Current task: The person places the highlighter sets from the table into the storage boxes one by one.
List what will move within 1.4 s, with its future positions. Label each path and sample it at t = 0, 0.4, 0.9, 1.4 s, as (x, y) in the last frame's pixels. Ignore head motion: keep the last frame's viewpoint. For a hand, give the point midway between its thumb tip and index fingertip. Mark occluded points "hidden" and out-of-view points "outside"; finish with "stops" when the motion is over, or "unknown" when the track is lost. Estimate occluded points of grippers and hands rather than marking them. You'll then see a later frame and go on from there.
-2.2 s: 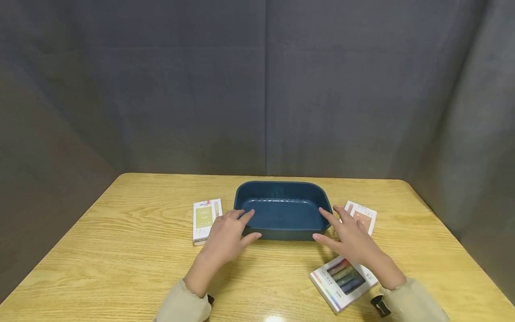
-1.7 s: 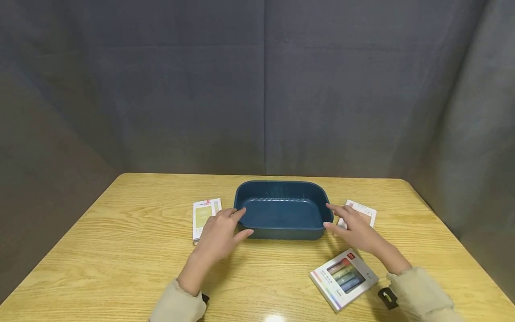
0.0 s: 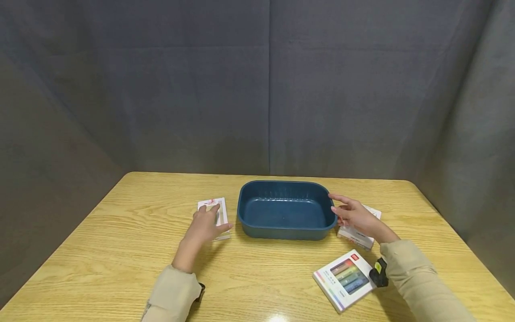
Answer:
left hand: (228, 212) (225, 215) (221, 218) (224, 223)

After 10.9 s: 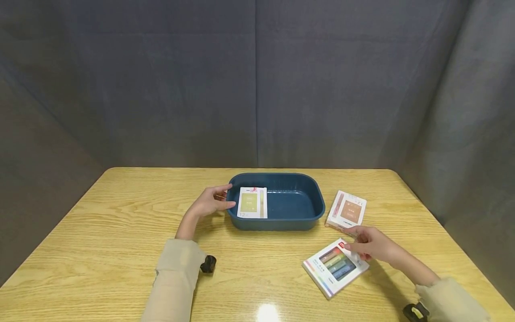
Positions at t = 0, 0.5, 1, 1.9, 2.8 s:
white highlighter box with rainbow pen window: (336, 267) (335, 266) (335, 266) (339, 260) (339, 251)
right hand: (340, 235) (342, 247) (343, 251) (339, 235) (345, 225)

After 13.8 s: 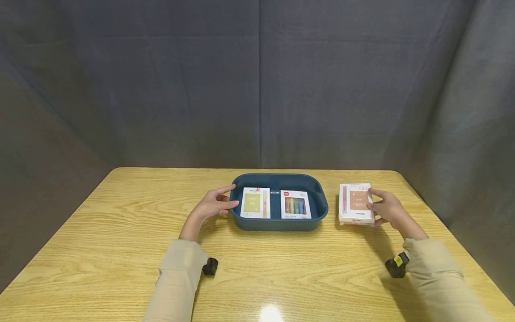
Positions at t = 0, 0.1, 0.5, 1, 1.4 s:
white highlighter box with orange-pink panel: (356, 203) (358, 202) (358, 193) (345, 188) (331, 187)
right hand: (363, 197) (364, 195) (365, 186) (353, 183) (341, 180)

